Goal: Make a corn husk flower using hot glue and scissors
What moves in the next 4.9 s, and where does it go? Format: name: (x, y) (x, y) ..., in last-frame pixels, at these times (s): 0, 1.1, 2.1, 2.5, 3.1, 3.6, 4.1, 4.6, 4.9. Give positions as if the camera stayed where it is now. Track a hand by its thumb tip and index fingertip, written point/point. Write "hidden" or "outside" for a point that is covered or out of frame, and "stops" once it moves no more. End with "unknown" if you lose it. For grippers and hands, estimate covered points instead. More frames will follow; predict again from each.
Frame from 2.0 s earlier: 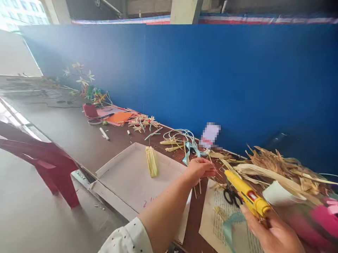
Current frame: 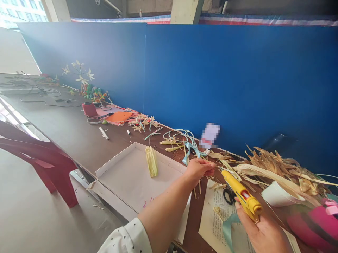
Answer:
yellow hot glue gun: (242, 196) (244, 196) (246, 197) (243, 196) (241, 195) (244, 196) (247, 196) (250, 198) (251, 198)
right hand: (238, 206)/(238, 202) (241, 206)/(241, 201) (242, 207)/(243, 203) (238, 206)/(240, 204) (236, 206)/(239, 205) (240, 206)/(243, 208) (242, 206)/(244, 204) (244, 208)/(247, 207) (246, 209)/(249, 210)

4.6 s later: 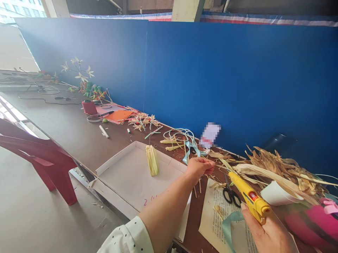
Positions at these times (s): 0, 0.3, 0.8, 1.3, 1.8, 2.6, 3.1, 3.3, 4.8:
yellow hot glue gun: (250, 197) (251, 197) (252, 197) (252, 198) (245, 196) (241, 194) (243, 195) (245, 196) (282, 229)
thin corn husk strip: (215, 165) (215, 165) (215, 165) (215, 165) (215, 165) (216, 166) (216, 166) (216, 166) (220, 171)
right hand: (244, 206)/(247, 206) (246, 208)/(249, 208) (245, 209)/(249, 210) (246, 210)/(247, 205) (242, 208)/(242, 203) (236, 204)/(238, 201) (239, 204)/(242, 204) (241, 204)/(243, 204) (266, 199)/(265, 194)

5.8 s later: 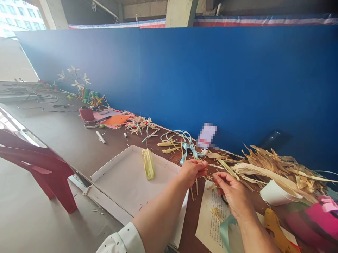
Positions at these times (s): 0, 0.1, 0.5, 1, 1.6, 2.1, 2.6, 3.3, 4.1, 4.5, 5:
left hand: (209, 162)/(206, 165) (210, 163)/(205, 166) (210, 166)/(207, 168) (215, 168)/(208, 169) (216, 168)/(209, 169) (217, 170)/(211, 168) (217, 171)/(211, 168) (215, 169)/(209, 167) (212, 169)/(209, 168) stops
right hand: (214, 175)/(214, 174) (218, 175)/(217, 173) (225, 177)/(224, 174) (225, 177)/(222, 175) (225, 177)/(223, 176) (226, 177)/(223, 175) (223, 177)/(222, 176) (229, 172)/(225, 166) (222, 176)/(220, 167) stops

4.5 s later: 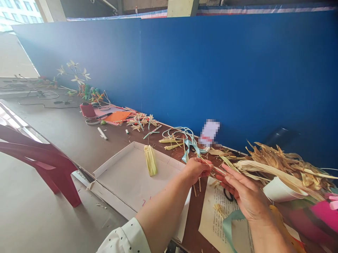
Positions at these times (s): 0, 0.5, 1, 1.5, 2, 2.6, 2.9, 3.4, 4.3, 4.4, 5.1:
thin corn husk strip: (213, 167) (213, 167) (216, 172) (216, 173) (215, 173) (215, 173) (214, 171) (216, 170) (220, 168) (220, 168) (215, 163)
left hand: (214, 166)/(211, 165) (214, 165)/(211, 165) (217, 172)/(214, 168) (220, 174)/(215, 170) (217, 174)/(214, 171) (220, 175)/(220, 171) (219, 173)/(222, 165) (219, 160)/(217, 162) (223, 166)/(219, 168) (223, 166)/(219, 168) (220, 162)/(214, 166)

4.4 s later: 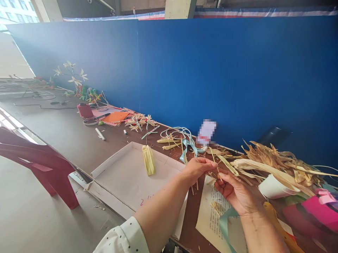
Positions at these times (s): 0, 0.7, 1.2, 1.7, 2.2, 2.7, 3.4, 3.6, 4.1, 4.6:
thin corn husk strip: (217, 167) (211, 162) (212, 160) (213, 163) (213, 162) (215, 162) (212, 162) stops
left hand: (219, 164)/(215, 167) (216, 161)/(211, 165) (213, 154)/(216, 164) (218, 162)/(214, 165) (217, 160)/(215, 164) (219, 164)/(215, 166) (215, 163)/(213, 165) (214, 162)/(212, 164) stops
right hand: (221, 173)/(220, 167) (218, 172)/(215, 166) (217, 170)/(220, 167) (216, 171)/(219, 170) (218, 170)/(222, 169) (218, 169)/(222, 169) (218, 167)/(215, 166) (219, 168)/(215, 167) (212, 171)/(212, 168) (214, 170)/(212, 167)

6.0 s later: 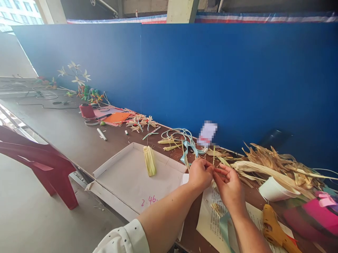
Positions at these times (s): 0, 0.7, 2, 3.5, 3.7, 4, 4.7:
thin corn husk strip: (213, 163) (217, 165) (219, 168) (220, 167) (219, 168) (213, 170) (208, 167)
left hand: (211, 166)/(212, 169) (209, 157)/(210, 163) (218, 169)/(219, 170) (218, 163)/(218, 163) (221, 164)/(218, 164) (219, 164)/(216, 166) (215, 162)/(210, 167)

